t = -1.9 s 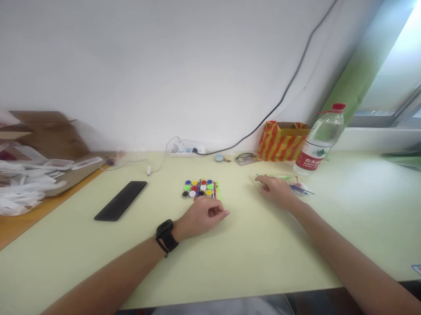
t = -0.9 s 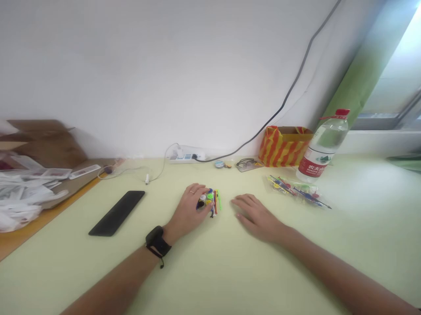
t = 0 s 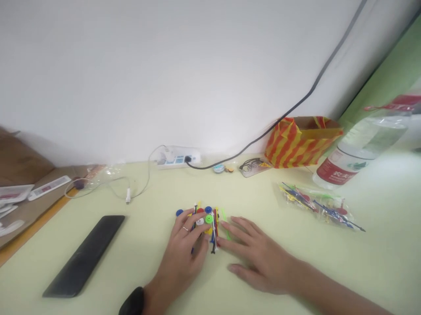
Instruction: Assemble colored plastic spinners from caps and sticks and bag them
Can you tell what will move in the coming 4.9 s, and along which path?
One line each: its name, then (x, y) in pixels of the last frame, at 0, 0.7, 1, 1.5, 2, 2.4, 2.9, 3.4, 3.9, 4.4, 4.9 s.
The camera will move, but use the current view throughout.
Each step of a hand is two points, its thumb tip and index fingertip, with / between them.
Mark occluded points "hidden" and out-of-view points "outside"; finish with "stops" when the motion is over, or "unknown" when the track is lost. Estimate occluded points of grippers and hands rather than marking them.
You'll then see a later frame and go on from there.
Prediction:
yellow plastic cap: hidden (212, 234) (213, 232) (215, 241) (217, 258) (219, 259) stops
yellow plastic stick: (218, 220) (218, 220) (218, 220) (218, 220) (218, 220) (218, 220) (225, 225) (227, 222) (228, 223) (228, 225) (229, 226)
green plastic stick: (226, 224) (225, 216) (227, 217) (235, 234) (230, 219) (249, 230) hidden hidden hidden hidden hidden
red plastic stick: (216, 224) (216, 224) (216, 224) (216, 224) (216, 224) (216, 224) (216, 224) (229, 231) (231, 234) (228, 233) (227, 237)
left hand: (203, 233)/(214, 227) (208, 237)/(216, 231) (211, 237)/(215, 231) (214, 243)/(216, 232) (224, 272)/(221, 249) (226, 274)/(223, 251) (226, 271)/(224, 250) (226, 274)/(225, 253) (227, 274)/(226, 254) (227, 275)/(226, 254) (227, 272)/(225, 252)
right hand: (234, 272)/(217, 240) (235, 269)/(220, 242) (236, 260)/(223, 243) (240, 249)/(232, 242) (247, 234)/(246, 237) (248, 238)/(241, 231) (234, 253)/(225, 224) (235, 256)/(225, 228) (237, 257)/(226, 232) (239, 255)/(228, 230) (239, 258)/(226, 233)

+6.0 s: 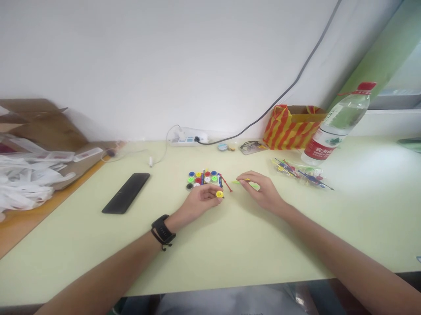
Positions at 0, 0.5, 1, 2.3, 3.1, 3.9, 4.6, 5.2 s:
yellow plastic cap: (220, 194) (220, 193) (223, 196) (228, 200) (227, 205) (230, 197) (229, 195) (231, 198)
yellow plastic stick: (241, 182) (241, 181) (231, 197) (237, 202) (233, 205) (232, 206) (231, 201) (234, 201)
left hand: (224, 201)/(223, 193) (224, 200)/(223, 193) (228, 203)/(230, 195) (231, 207)/(234, 198) (231, 210)/(231, 208) (230, 202)/(227, 195) (228, 199)/(227, 192) (230, 203)/(228, 196)
right hand: (242, 183)/(236, 183) (242, 180)/(240, 179) (232, 197)/(226, 194) (240, 202)/(236, 201) (240, 202)/(236, 198) (242, 200)/(239, 177) (240, 197)/(245, 199) (238, 202)/(236, 193)

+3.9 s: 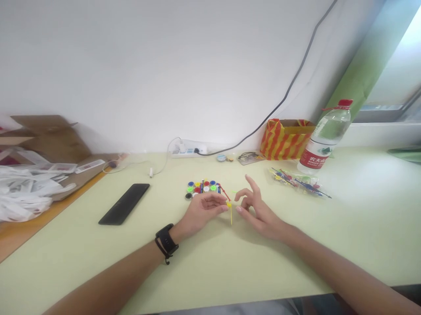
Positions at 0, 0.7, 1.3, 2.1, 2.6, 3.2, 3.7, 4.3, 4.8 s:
right hand: (241, 207)/(237, 184) (239, 204)/(243, 206) (237, 209)/(234, 200) (241, 209)/(242, 213) (236, 210)/(237, 209) (242, 204)/(244, 212) (236, 205)/(242, 213) (238, 207)/(234, 198) (242, 202)/(257, 223)

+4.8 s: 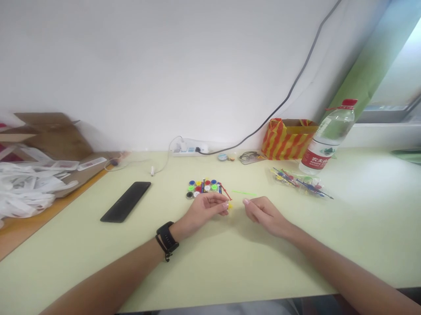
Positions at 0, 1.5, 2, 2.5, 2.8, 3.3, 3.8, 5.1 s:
yellow plastic cap: (229, 207) (275, 169) (277, 176) (280, 182) (281, 186) stops
yellow plastic stick: (231, 207) (275, 164) (268, 184) (273, 185) (277, 185) stops
black plastic cap: hidden hidden hidden (206, 194) (205, 194) (218, 201) (220, 201) (231, 208)
black plastic stick: hidden (222, 197) (222, 197) (222, 197) (222, 197) (222, 197) (227, 200) (231, 212)
left hand: (230, 206)/(230, 203) (216, 199)/(220, 192) (213, 199)/(217, 188) (212, 197)/(212, 187) (210, 196)/(211, 189) (219, 204)/(224, 201) (221, 204)/(223, 201) (236, 218)/(237, 207)
right hand: (243, 201)/(258, 222) (274, 176)/(276, 183) (274, 187)/(279, 194) (261, 192)/(259, 187) (246, 206)/(238, 198) (238, 210)/(228, 197) (232, 200)/(224, 199) (239, 202)/(237, 203)

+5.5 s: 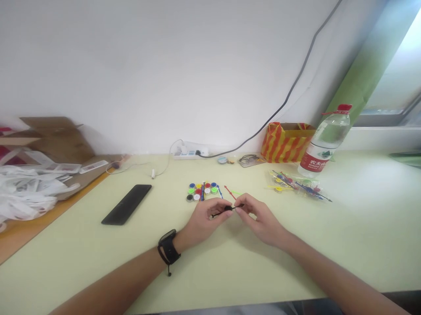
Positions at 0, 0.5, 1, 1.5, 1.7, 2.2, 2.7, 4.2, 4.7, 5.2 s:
left hand: (233, 214)/(235, 208) (234, 212)/(234, 207) (232, 213)/(230, 207) (231, 213)/(230, 209) (228, 210)/(231, 208) (229, 209)/(228, 202) stops
right hand: (238, 210)/(236, 210) (242, 210)/(240, 216) (241, 208)/(241, 212) (240, 208)/(240, 213) (241, 207)/(239, 210) (240, 209)/(235, 192) (240, 206)/(237, 200) (239, 211)/(230, 193) (238, 214)/(236, 185) (239, 216)/(242, 181)

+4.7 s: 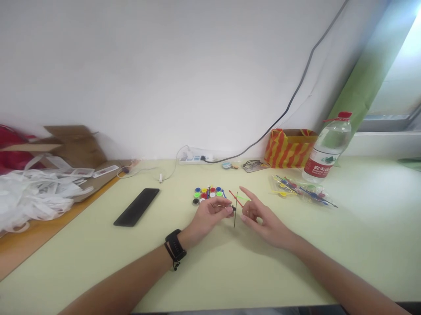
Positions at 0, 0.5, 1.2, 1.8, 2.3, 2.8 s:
left hand: (233, 210)/(232, 205) (233, 211)/(232, 206) (232, 211)/(232, 207) (234, 213)/(234, 209) (233, 211)/(233, 207) (238, 219)/(233, 217)
right hand: (242, 217)/(240, 189) (243, 219)/(246, 185) (243, 215)/(244, 212) (243, 220)/(237, 200) (243, 216)/(245, 214) (239, 220)/(237, 218)

